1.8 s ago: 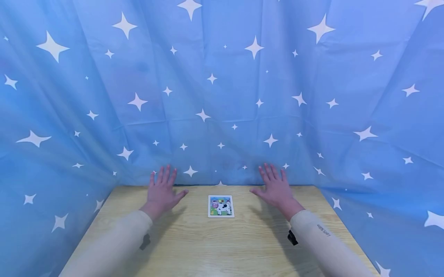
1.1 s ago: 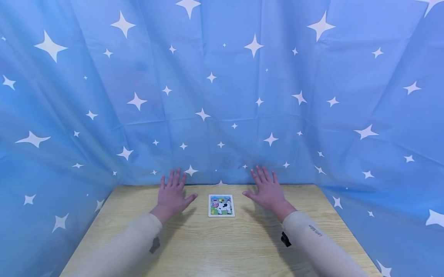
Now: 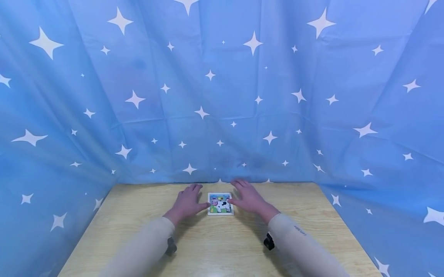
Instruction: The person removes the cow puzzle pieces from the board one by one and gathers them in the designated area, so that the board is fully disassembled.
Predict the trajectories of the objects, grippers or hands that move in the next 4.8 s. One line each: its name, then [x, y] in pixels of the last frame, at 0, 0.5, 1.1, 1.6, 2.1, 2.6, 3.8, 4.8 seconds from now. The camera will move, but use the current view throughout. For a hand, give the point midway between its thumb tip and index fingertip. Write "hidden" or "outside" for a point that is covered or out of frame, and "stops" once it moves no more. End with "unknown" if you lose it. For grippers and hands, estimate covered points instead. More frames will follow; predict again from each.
left hand: [211, 195] [216, 200] stops
right hand: [235, 191] [229, 195] [223, 197] [217, 198] stops

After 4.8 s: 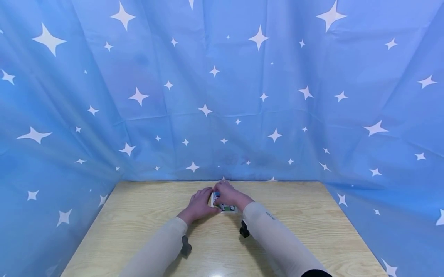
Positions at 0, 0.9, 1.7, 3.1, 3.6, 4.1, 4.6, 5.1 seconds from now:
blue and pink corner puzzle piece: [217, 195] [218, 194] [220, 193] [233, 189] [241, 187] [245, 187] [246, 189] [246, 194]
right hand: [219, 198] [220, 196] [222, 195] [237, 189] [245, 188] [249, 188] [251, 190] [252, 196]

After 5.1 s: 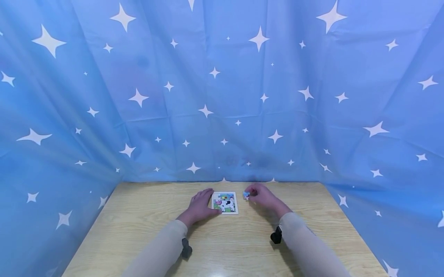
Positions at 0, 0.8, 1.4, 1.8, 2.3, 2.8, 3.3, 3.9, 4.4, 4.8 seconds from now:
right hand: [253, 197] [253, 197] [252, 196] [248, 193] [233, 194] [225, 197] stops

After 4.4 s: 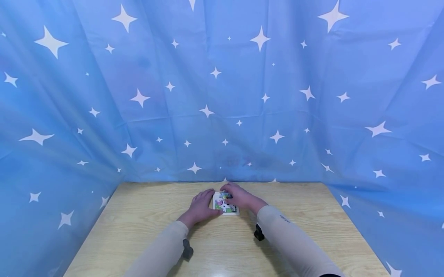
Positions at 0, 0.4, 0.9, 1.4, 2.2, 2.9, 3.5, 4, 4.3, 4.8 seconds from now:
blue, green and yellow edge puzzle piece: [225, 195] [225, 195] [226, 195] [228, 194] [236, 193] [249, 191] [256, 193] stops
right hand: [227, 197] [227, 198] [229, 197] [231, 195] [241, 194] [252, 193] [261, 194] stops

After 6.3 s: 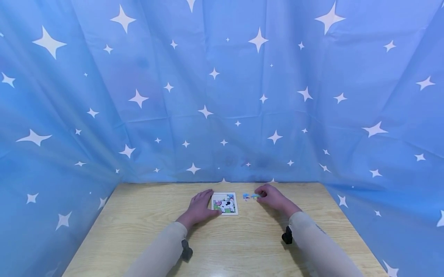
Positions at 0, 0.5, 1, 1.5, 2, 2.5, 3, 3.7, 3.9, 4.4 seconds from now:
right hand: [261, 197] [260, 196] [245, 198] [236, 200] stops

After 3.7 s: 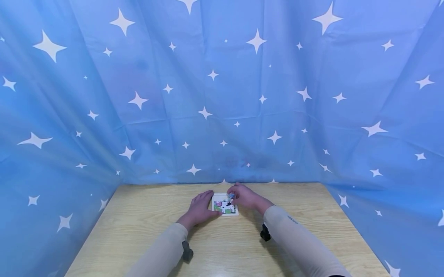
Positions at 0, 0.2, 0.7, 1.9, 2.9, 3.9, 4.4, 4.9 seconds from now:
blue corner puzzle piece: [231, 195] [231, 195] [233, 196] [243, 194] [255, 192] [266, 192] [267, 193] [266, 196]
right hand: [234, 199] [235, 199] [235, 199] [246, 196] [260, 195] [270, 193] [272, 194] [272, 197]

